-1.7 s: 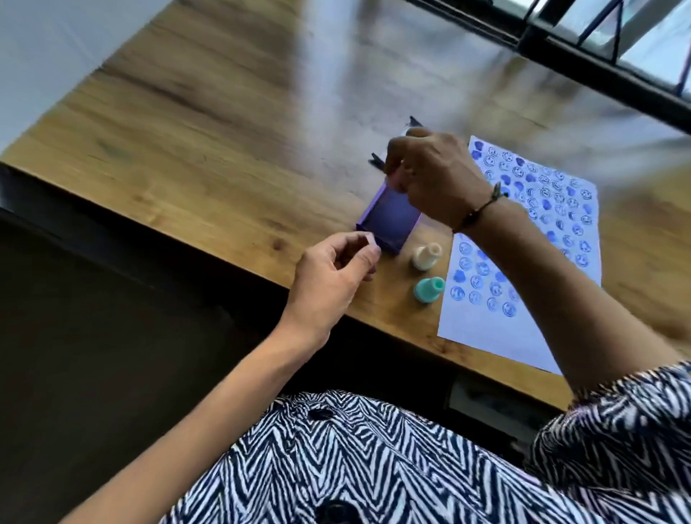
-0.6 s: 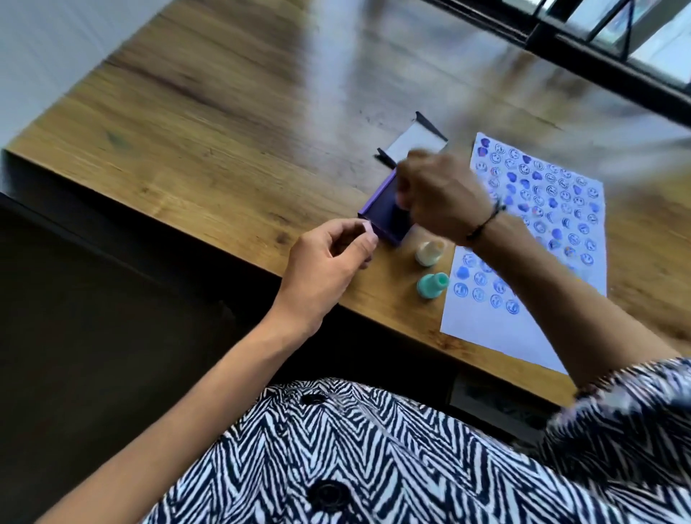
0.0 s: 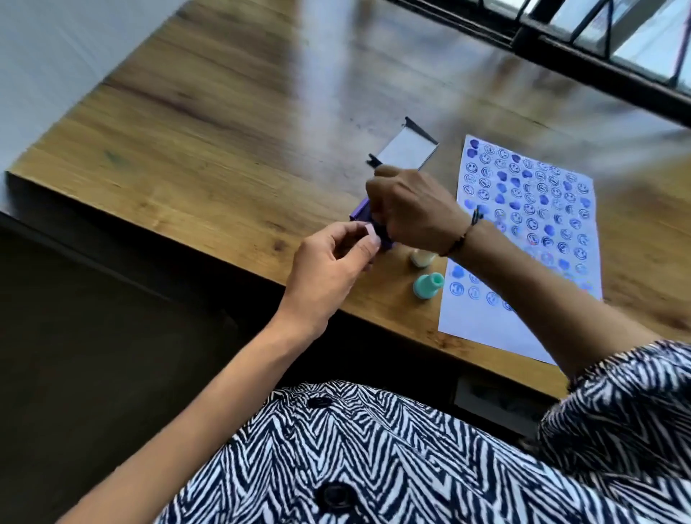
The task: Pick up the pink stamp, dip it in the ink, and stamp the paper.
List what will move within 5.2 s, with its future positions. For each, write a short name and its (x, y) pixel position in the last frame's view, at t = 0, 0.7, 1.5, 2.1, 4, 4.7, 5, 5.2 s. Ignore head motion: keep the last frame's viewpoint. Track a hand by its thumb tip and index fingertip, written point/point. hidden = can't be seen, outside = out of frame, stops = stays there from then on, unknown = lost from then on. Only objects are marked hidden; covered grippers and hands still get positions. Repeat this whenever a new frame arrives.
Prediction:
pink stamp: (433, 202) (486, 199) (532, 309) (522, 313) (420, 198) (554, 315) (545, 314) (545, 316)
small pink stamp cap: (370, 230) (474, 273) (518, 345) (522, 342) (393, 256) (544, 359) stops
left hand: (378, 234)/(382, 226) (485, 284)/(482, 268) (534, 349)/(515, 329) (542, 353)/(515, 333) (392, 249)/(403, 254) (563, 364)/(541, 344) stops
right hand: (382, 204)/(376, 205) (486, 200)/(472, 194) (538, 300)/(542, 295) (540, 309)/(538, 300) (424, 187)/(417, 186) (567, 311)/(560, 300) stops

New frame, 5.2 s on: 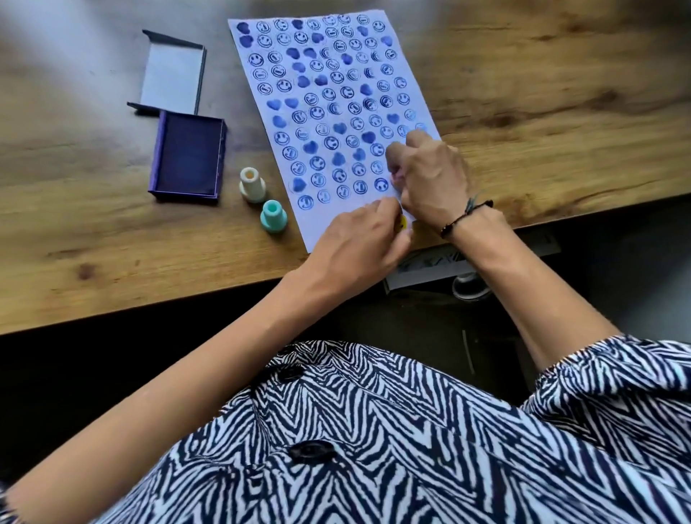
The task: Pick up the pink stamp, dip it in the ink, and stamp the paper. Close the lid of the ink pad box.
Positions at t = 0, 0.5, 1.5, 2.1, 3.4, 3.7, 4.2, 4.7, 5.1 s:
pink stamp: (396, 179) (396, 182) (427, 206) (330, 158) (265, 154) stops
small pink stamp cap: (402, 221) (401, 222) (394, 202) (305, 158) hidden hidden hidden hidden hidden
ink pad lid: (171, 76) (171, 76) (171, 76) (171, 76) outside outside (176, 147) (158, 146) (156, 148)
left hand: (415, 218)/(398, 206) (414, 216)/(400, 206) (401, 203)/(407, 193) (310, 160)/(312, 149) (194, 11)/outside (178, 48)/outside (217, 187)/(81, 111) (190, 181)/(41, 113) (176, 187)/(45, 115)
right hand: (407, 163)/(400, 161) (403, 167)/(399, 166) (410, 202)/(420, 195) (302, 154)/(311, 152) outside outside/(108, 23) (201, 189)/(175, 151) (192, 193)/(165, 151) (169, 172)/(133, 138)

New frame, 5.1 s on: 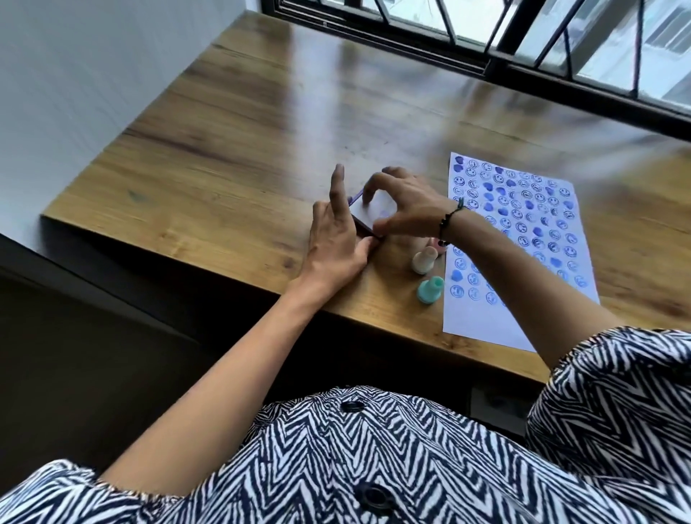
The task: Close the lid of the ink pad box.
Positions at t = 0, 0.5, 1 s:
left hand: (370, 239)/(333, 168) (343, 237)/(322, 166) (341, 231)/(322, 166)
right hand: (373, 227)/(364, 198) (352, 228)/(356, 200) (358, 229)/(369, 202)

